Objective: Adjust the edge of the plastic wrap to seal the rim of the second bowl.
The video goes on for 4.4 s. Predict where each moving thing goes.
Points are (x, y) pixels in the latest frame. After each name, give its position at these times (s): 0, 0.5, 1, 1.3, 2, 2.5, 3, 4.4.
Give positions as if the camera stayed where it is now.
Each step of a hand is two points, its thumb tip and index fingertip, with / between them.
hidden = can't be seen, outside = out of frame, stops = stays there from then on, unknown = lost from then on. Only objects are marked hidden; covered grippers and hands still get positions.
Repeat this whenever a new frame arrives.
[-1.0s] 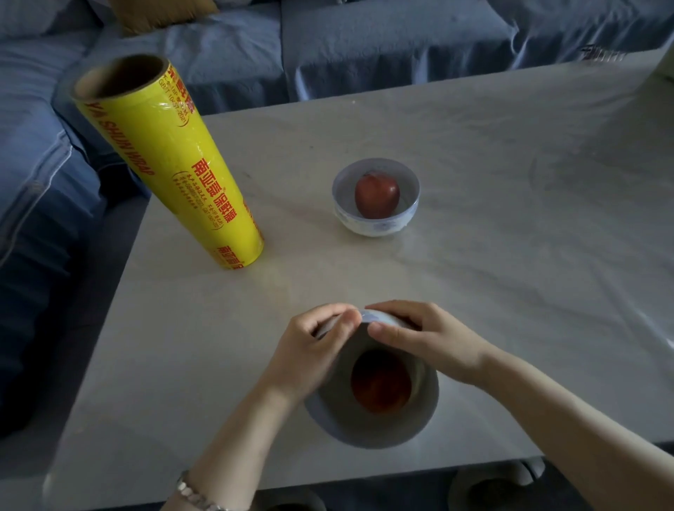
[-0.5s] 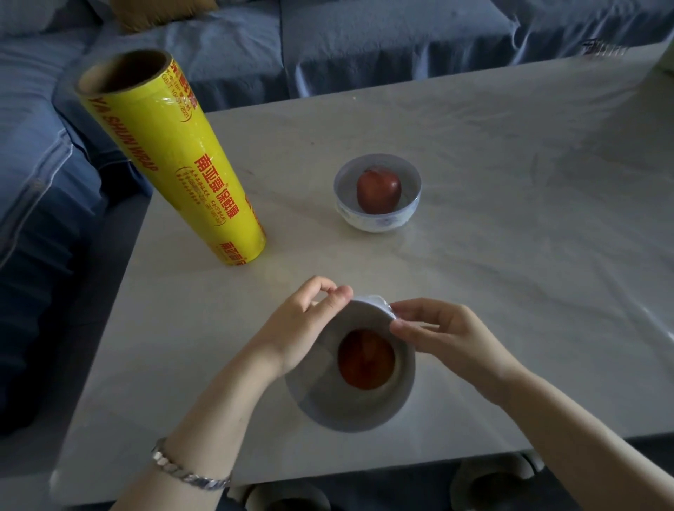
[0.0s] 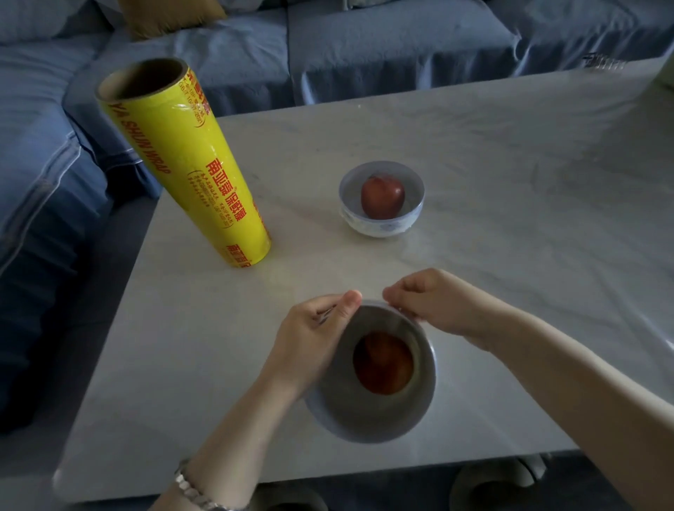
plastic-wrapped bowl with a red fruit: (371, 371) (389, 379) (389, 380) (386, 381) (384, 382) (382, 384) (383, 381) (386, 374)
left hand: (356, 292)/(369, 311) (387, 305)/(386, 315) (388, 310)/(388, 314) (371, 321)/(373, 309) (371, 323)/(380, 313) (367, 326)/(371, 327) (363, 324)/(362, 288) (364, 298)/(359, 327)
right hand: (377, 289)/(386, 315) (396, 287)/(412, 313) (394, 265)/(408, 294) (379, 271)/(386, 292) (388, 336)/(375, 312) (394, 327)/(377, 298) (374, 348)/(361, 329) (402, 300)/(408, 324)

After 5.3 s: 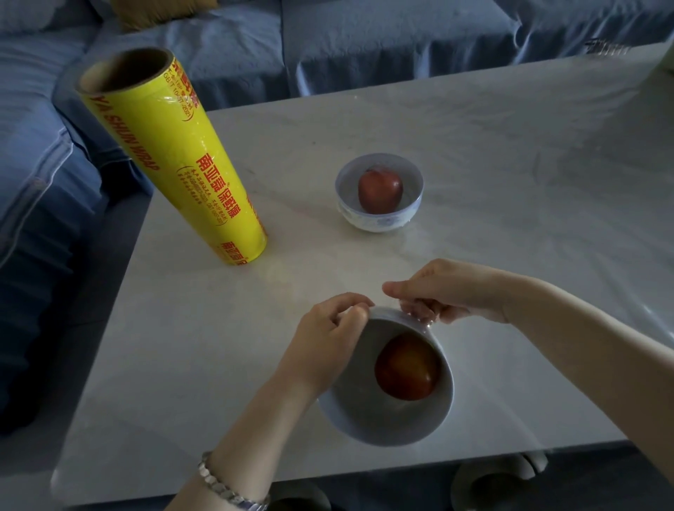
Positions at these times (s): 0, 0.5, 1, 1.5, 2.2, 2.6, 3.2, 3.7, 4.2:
plastic-wrapped bowl with a red fruit: (385, 376) (384, 375) (381, 378) (386, 381) (378, 378) (371, 370) (376, 373) (490, 217) (481, 229)
left hand: (357, 307)/(378, 313) (365, 302)/(388, 315) (349, 311)/(370, 307) (358, 309)/(379, 314) (346, 310)/(368, 295) (325, 303)/(354, 313) (349, 290)/(353, 321) (356, 320)/(354, 324) (353, 332)/(359, 338)
right hand: (374, 291)/(411, 314) (379, 271)/(398, 289) (354, 289)/(366, 303) (409, 287)/(414, 287) (420, 277)/(405, 308) (396, 331)/(377, 295) (401, 313)/(401, 350) (543, 204)/(513, 225) (531, 212)/(508, 256)

